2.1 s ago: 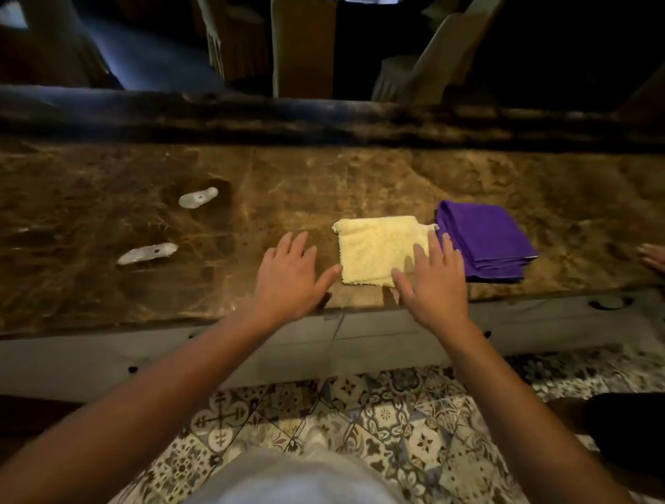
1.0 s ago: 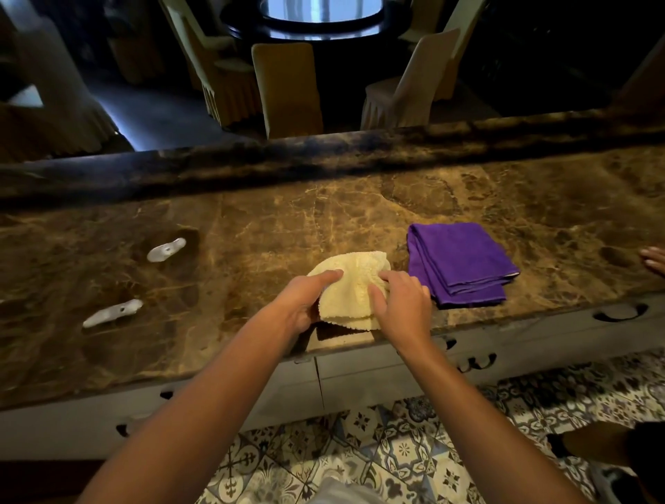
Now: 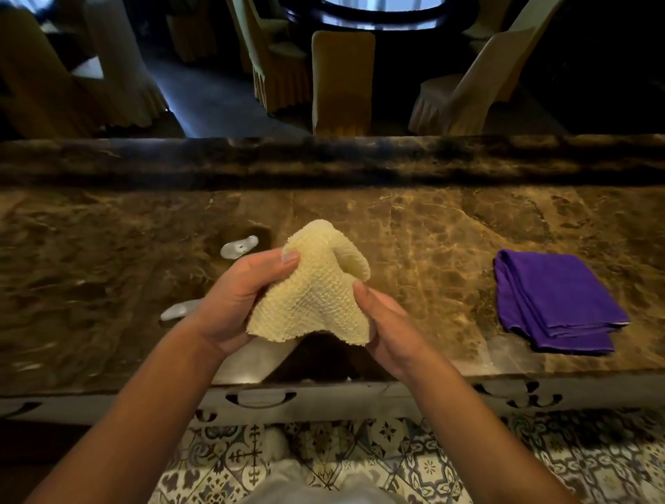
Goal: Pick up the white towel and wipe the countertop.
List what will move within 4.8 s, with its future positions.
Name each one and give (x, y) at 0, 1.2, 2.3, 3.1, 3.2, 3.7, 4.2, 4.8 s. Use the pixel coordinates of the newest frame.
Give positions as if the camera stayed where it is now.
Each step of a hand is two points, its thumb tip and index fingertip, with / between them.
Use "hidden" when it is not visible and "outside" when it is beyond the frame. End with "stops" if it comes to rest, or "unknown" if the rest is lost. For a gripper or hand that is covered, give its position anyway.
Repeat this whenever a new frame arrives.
white towel: (314, 286) (214, 241) (264, 220) (233, 208) (208, 237) (267, 194) (292, 242) (250, 241)
left hand: (295, 258)/(321, 260) (185, 221)/(202, 223) (118, 260)/(101, 243) (116, 259)/(99, 242) (114, 259)/(99, 243) (114, 258)/(99, 242) (115, 259)/(99, 244) (114, 263)/(97, 245)
right hand: (349, 280)/(323, 280) (244, 211)/(236, 224) (249, 221)/(261, 199) (210, 214)/(221, 196) (187, 248)/(192, 224) (245, 195)/(264, 182) (277, 250)/(290, 228) (236, 247)/(246, 222)

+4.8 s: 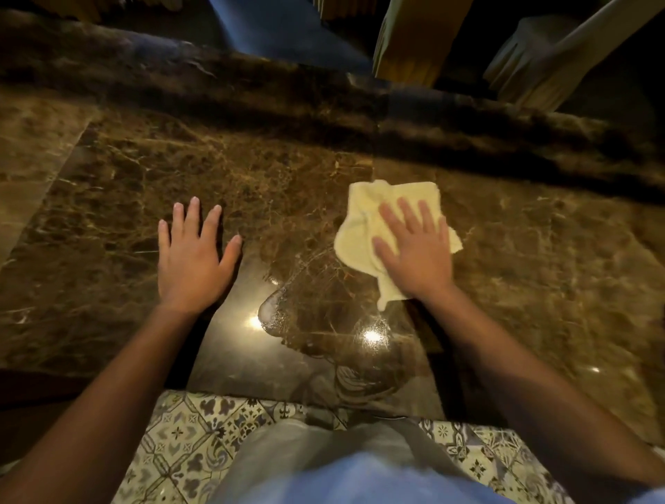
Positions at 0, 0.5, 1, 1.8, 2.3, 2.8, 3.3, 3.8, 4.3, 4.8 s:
white towel: (393, 234) (411, 248) (379, 308) (441, 330) (344, 295) (283, 294) (302, 290) (369, 189) (314, 343) (412, 178)
left hand: (234, 235)/(210, 206) (234, 232)/(211, 204) (220, 252)/(190, 224) (217, 248)/(199, 212) (212, 245)/(199, 212) (188, 236)/(167, 203) stops
right hand: (377, 239)/(387, 206) (391, 255)/(397, 221) (369, 327)/(363, 287) (426, 341)/(429, 303) (334, 306)/(335, 280) (260, 314)/(270, 274) (280, 316)/(292, 277) (340, 194)/(361, 173) (308, 368)/(298, 334) (412, 176)/(414, 167)

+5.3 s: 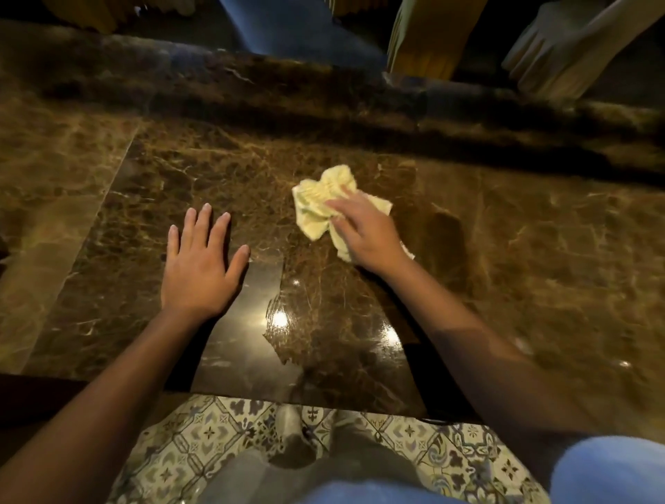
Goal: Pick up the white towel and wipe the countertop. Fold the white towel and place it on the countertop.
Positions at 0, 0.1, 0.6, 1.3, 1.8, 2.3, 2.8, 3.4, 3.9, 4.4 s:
white towel: (338, 208) (330, 243) (340, 367) (516, 344) (301, 352) (251, 398) (241, 436) outside outside outside
left hand: (241, 244)/(218, 213) (242, 244)/(219, 213) (242, 244)/(219, 214) (227, 282)/(209, 248) (194, 296)/(171, 259) (201, 339)/(228, 330) (208, 384)/(236, 394) (221, 453)/(273, 461) (292, 494)/(308, 465) outside
right hand: (337, 220)/(327, 208) (330, 255)/(318, 243) (350, 370)/(338, 356) (491, 353)/(503, 326) (283, 380)/(283, 340) (277, 373)/(266, 355) (289, 361)/(260, 363) (356, 415)/(292, 401) (378, 487)/(364, 475) outside

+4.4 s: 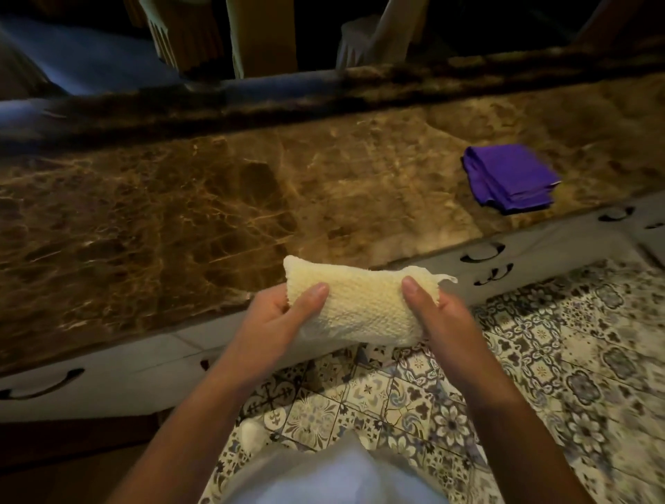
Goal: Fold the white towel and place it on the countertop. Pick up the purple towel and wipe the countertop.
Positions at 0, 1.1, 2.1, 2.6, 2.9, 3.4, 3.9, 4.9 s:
white towel: (362, 302) (467, 204) (397, 201) (417, 193) stops
purple towel: (509, 178) (509, 178) (509, 178) (509, 178) (509, 178) (493, 191) (504, 176) (405, 174)
left hand: (324, 283)/(348, 285) (460, 169)/(467, 179) (383, 179)/(376, 199) (403, 159)/(375, 153) (483, 158)/(445, 161) (501, 169)/(471, 178) (500, 146)/(499, 160) (393, 155)/(402, 164)
right hand: (409, 277)/(384, 280) (537, 160)/(527, 199) (431, 171)/(455, 181) (488, 138)/(485, 144) (526, 155)/(537, 157) (519, 165)/(518, 167) (533, 161)/(528, 160) (435, 147)/(417, 153)

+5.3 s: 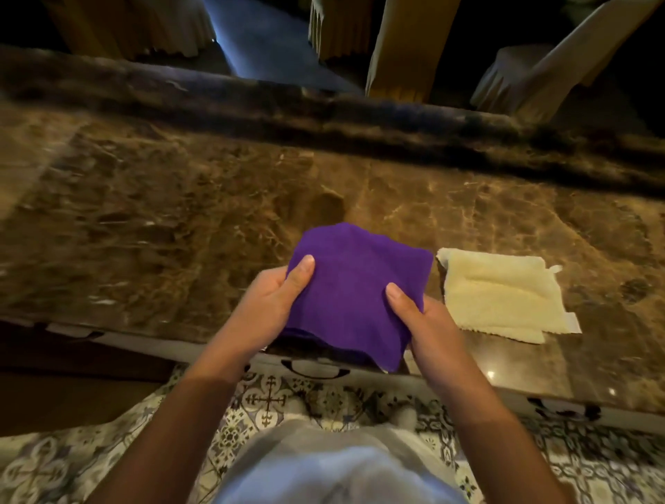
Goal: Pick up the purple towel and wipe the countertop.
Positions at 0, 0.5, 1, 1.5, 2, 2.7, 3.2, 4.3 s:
purple towel: (355, 291) (284, 267) (333, 270) (305, 161) (256, 262) (218, 243) (381, 228) (258, 296)
left hand: (308, 257)/(332, 281) (261, 251)/(288, 264) (148, 261)/(127, 240) (150, 259)/(128, 233) (149, 256)/(126, 232) (137, 255)/(119, 234) (138, 255)/(117, 234) (136, 266)/(130, 240)
right hand: (386, 285)/(369, 276) (334, 258)/(325, 253) (324, 304)/(335, 285) (286, 169)/(301, 152) (251, 303)/(248, 272) (202, 272)/(207, 243) (359, 233)/(371, 213) (255, 310)/(271, 280)

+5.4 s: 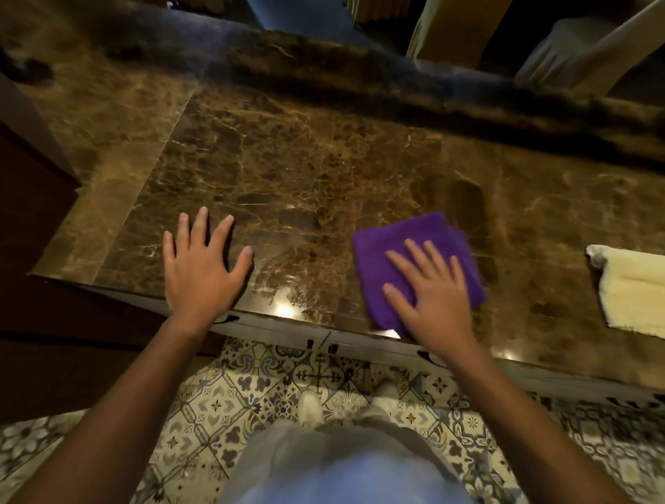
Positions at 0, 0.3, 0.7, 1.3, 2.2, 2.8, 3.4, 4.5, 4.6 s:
purple towel: (416, 270) (457, 186) (343, 198) (380, 167) (356, 204) (482, 297) (457, 181) (409, 328) (414, 327)
left hand: (246, 246)/(224, 217) (246, 247)/(225, 218) (246, 250)/(227, 219) (231, 247)/(201, 213) (231, 249)/(201, 217) (254, 247)/(238, 219) (256, 248)/(237, 222) (252, 250)/(236, 223) (253, 252)/(236, 225)
right hand: (388, 287)/(392, 255) (426, 183)/(443, 168) (311, 217)/(315, 188) (346, 174)/(359, 153) (319, 220)/(329, 192) (447, 307)/(458, 278) (424, 184)/(438, 165) (391, 391)/(391, 322) (400, 376)/(397, 324)

